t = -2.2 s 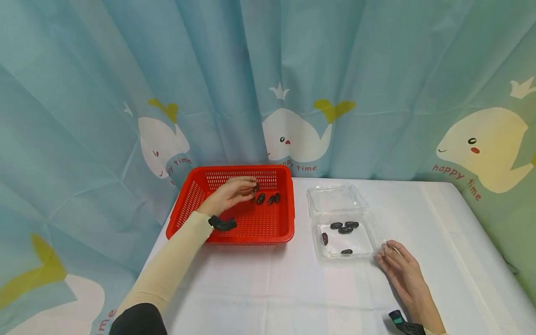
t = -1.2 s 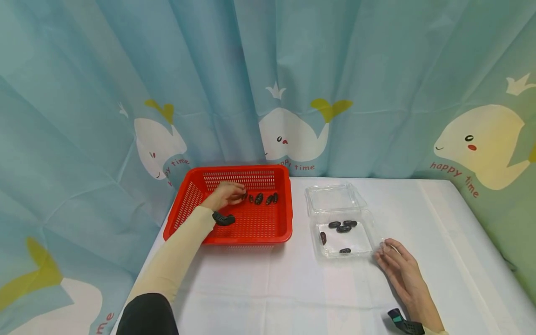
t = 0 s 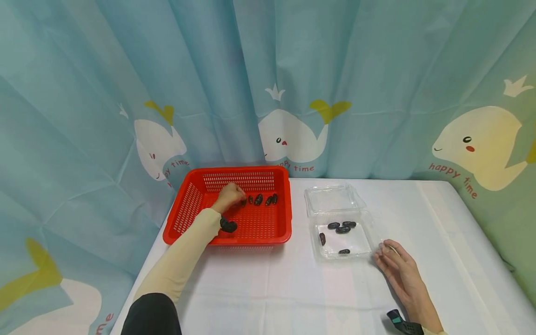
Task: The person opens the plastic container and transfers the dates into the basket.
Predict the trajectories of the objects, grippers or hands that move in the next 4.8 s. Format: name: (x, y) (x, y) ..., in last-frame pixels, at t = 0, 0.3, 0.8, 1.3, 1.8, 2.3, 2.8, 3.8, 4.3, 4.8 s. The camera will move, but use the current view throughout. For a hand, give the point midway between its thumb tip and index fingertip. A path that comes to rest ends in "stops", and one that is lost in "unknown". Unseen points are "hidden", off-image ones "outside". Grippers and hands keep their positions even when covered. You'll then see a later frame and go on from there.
left hand: (242, 199) (237, 197) (241, 186) (260, 184) (291, 194) (313, 203) (340, 225) (352, 241) (354, 247) (353, 255)

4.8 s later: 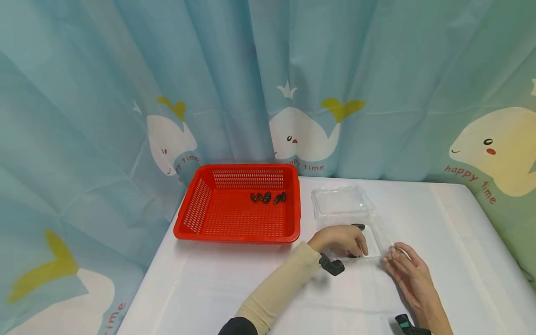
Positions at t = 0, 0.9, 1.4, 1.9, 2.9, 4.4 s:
dark date: (353, 255) (358, 249) (356, 227) (334, 211) (296, 201) (283, 208)
left hand: (362, 257) (369, 248) (360, 227) (335, 209) (296, 197) (284, 205)

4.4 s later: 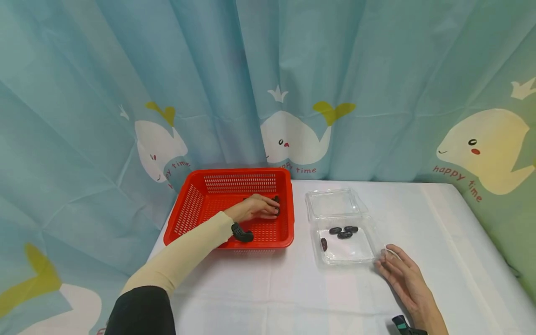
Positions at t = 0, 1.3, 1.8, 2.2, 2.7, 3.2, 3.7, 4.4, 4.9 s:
left hand: (278, 208) (276, 210) (275, 203) (276, 200) (297, 208) (320, 224) (336, 240) (332, 250) (331, 246)

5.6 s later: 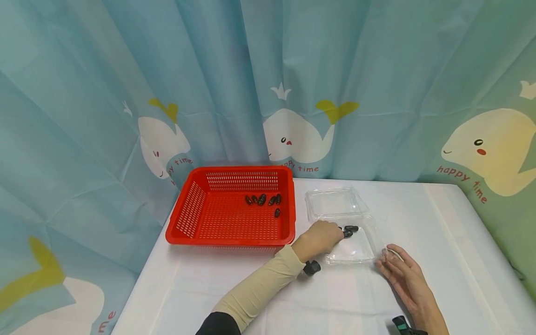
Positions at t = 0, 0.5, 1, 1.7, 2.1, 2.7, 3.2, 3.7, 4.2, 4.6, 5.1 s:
reddish-brown date: hidden hidden (333, 238) (302, 207) (279, 198) (248, 183) (237, 184) (236, 193) (235, 198) stops
left hand: (332, 245) (335, 248) (335, 244) (310, 215) (285, 205) (251, 186) (238, 186) (236, 195) (236, 200) (234, 200) (238, 192)

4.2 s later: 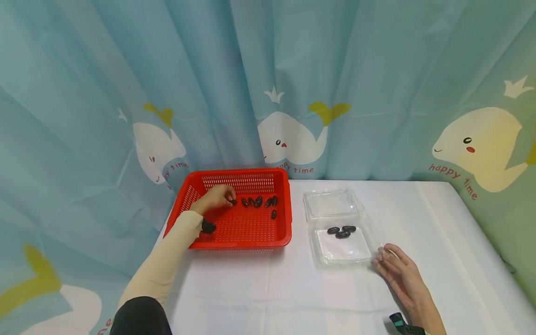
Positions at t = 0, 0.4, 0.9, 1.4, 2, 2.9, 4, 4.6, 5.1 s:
left hand: (233, 203) (230, 203) (234, 194) (251, 200) (288, 224) (332, 225) (346, 232) (346, 235) (343, 240)

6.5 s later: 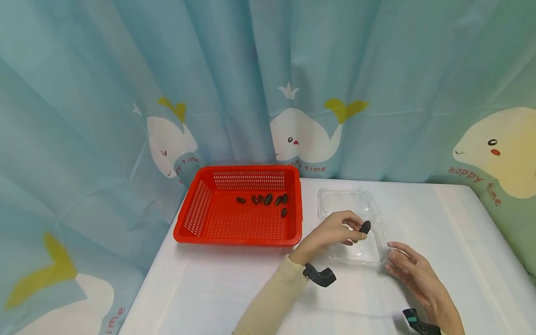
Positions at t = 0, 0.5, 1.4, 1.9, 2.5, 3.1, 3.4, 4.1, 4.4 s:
dark date: (365, 228) (338, 214) (283, 203) (269, 202) (270, 207) stops
left hand: (367, 234) (339, 221) (283, 209) (269, 207) (268, 208) (271, 207) (271, 209) (270, 208) (268, 205)

